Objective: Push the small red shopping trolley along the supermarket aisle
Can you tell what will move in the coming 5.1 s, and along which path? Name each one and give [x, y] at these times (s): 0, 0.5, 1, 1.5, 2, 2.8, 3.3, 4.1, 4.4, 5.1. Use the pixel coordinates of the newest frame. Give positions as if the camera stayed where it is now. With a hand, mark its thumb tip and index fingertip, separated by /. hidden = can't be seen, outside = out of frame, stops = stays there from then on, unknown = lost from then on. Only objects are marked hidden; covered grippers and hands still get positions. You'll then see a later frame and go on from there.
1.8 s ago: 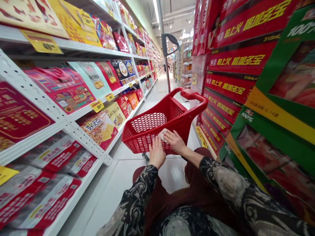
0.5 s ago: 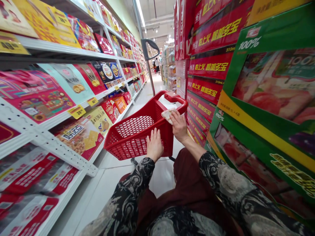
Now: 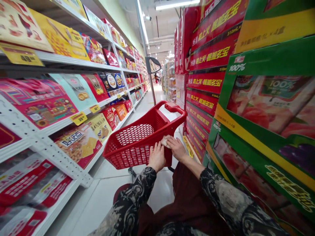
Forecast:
crumpled white wipe: [165, 141] [168, 136] [156, 137] [146, 137] [136, 140] [126, 150] [109, 154] [115, 162] [124, 151] [163, 122]
left hand: [163, 157]/[163, 145] [162, 152]/[163, 137] [154, 151]/[153, 137] [143, 154]/[140, 141] [133, 158]/[130, 145] [123, 165]/[120, 153] [114, 170]/[110, 158] [112, 176]/[106, 163] [119, 163]/[113, 151] [121, 164]/[119, 150]
right hand: [172, 145]/[165, 141] [175, 143]/[168, 137] [160, 143]/[156, 138] [150, 142]/[145, 138] [142, 146]/[136, 142] [131, 155]/[125, 152] [117, 158]/[111, 155] [118, 167]/[116, 166] [132, 155]/[125, 152] [168, 126]/[163, 122]

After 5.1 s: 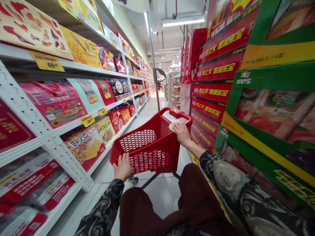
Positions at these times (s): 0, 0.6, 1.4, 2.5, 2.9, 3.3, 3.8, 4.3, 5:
small red shopping trolley: [153, 144] [151, 143] [160, 140] [163, 139] [160, 139] stops
crumpled white wipe: [172, 127] [152, 140] [161, 141] [169, 148] [170, 147] [166, 149] [153, 152] stops
left hand: [131, 166]/[129, 153] [138, 167]/[131, 154] [145, 171]/[142, 156] [156, 169]/[155, 153] [155, 170]/[155, 153] [151, 169]/[149, 153] [151, 171]/[147, 154] stops
right hand: [177, 132]/[172, 127] [156, 143]/[152, 141] [164, 145]/[159, 143] [171, 151]/[168, 149] [173, 152]/[170, 148] [170, 152]/[166, 149] [158, 157]/[153, 153] [158, 159]/[153, 154] [157, 160]/[153, 153]

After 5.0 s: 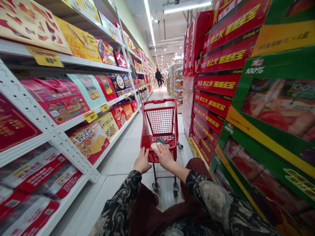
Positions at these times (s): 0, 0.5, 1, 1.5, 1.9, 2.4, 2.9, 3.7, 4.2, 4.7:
crumpled white wipe: [155, 147] [157, 147] [155, 147] [157, 151] [162, 151] [161, 151] [153, 150] [168, 147] [158, 150] [156, 150]
left hand: [150, 165]/[148, 148] [150, 165]/[147, 149] [160, 155]/[161, 143] [156, 154]/[156, 148] [160, 155]/[161, 147] [159, 155]/[161, 147] [149, 155]/[153, 147] [169, 155]/[173, 148] [155, 156]/[160, 150] [152, 157]/[156, 153]
right hand: [158, 155]/[154, 148] [162, 156]/[157, 151] [162, 160]/[159, 148] [174, 157]/[169, 146] stops

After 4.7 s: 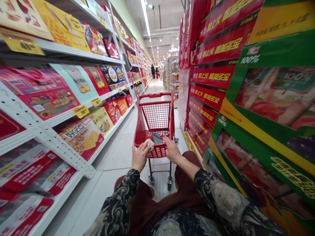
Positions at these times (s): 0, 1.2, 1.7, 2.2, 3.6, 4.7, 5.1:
crumpled white wipe: [150, 144] [158, 142] [148, 141] [148, 143] [145, 143] [149, 148] [149, 143]
left hand: [146, 152]/[151, 147] [158, 150]/[161, 142] [150, 150]/[150, 141] [148, 151]/[149, 141] [143, 148]/[143, 141] [145, 166]/[145, 157] [150, 164]/[148, 151]
right hand: [168, 149]/[162, 137] [168, 151]/[162, 140] [167, 150]/[162, 140] [167, 150]/[163, 139] [159, 141]/[158, 135] [150, 154]/[146, 153] [153, 148]/[147, 146]

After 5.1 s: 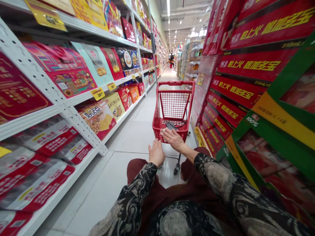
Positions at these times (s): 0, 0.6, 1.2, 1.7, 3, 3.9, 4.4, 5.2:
small red shopping trolley: [172, 117] [174, 116] [174, 115] [174, 116] [173, 117] [168, 117] [161, 117] [149, 120]
crumpled white wipe: [162, 132] [174, 134] [166, 135] hidden [180, 132] [191, 127] [177, 132] [175, 132]
left hand: [162, 153]/[161, 140] [171, 155]/[171, 141] [165, 152]/[164, 138] [158, 150]/[156, 138] [161, 138]/[163, 128] [168, 145]/[169, 132] [169, 148]/[169, 133] [159, 141]/[160, 127]
right hand: [166, 138]/[161, 135] [178, 141]/[172, 137] [168, 141]/[164, 138] [160, 137]/[155, 134] [183, 136]/[180, 128] [196, 130]/[190, 123] [180, 135]/[175, 128] [178, 132]/[175, 133]

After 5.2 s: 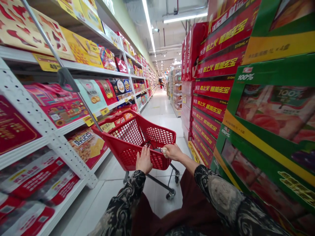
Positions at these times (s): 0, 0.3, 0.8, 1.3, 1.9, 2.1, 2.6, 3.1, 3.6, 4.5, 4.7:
small red shopping trolley: [139, 142] [138, 145] [139, 146] stops
crumpled white wipe: [164, 151] [167, 151] [173, 148] [177, 146] [178, 142] [181, 145] [170, 147] [166, 148] [165, 145] [141, 148] [141, 147]
left hand: [150, 162]/[150, 148] [153, 162]/[154, 148] [149, 160]/[149, 146] [153, 160]/[151, 146] [155, 162]/[153, 147] [156, 163]/[154, 147] [158, 162]/[158, 146] [159, 160]/[157, 146] [172, 149]/[174, 143] [138, 151]/[141, 144] [138, 150]/[141, 144]
right hand: [167, 151]/[164, 152] [169, 150]/[165, 148] [175, 150]/[172, 144] [180, 148]/[179, 141] [182, 145]/[179, 138] [186, 147]/[181, 139] [173, 148]/[170, 140] [168, 150]/[166, 143] [176, 152]/[174, 140] [175, 153]/[169, 148] [176, 152]/[171, 148]

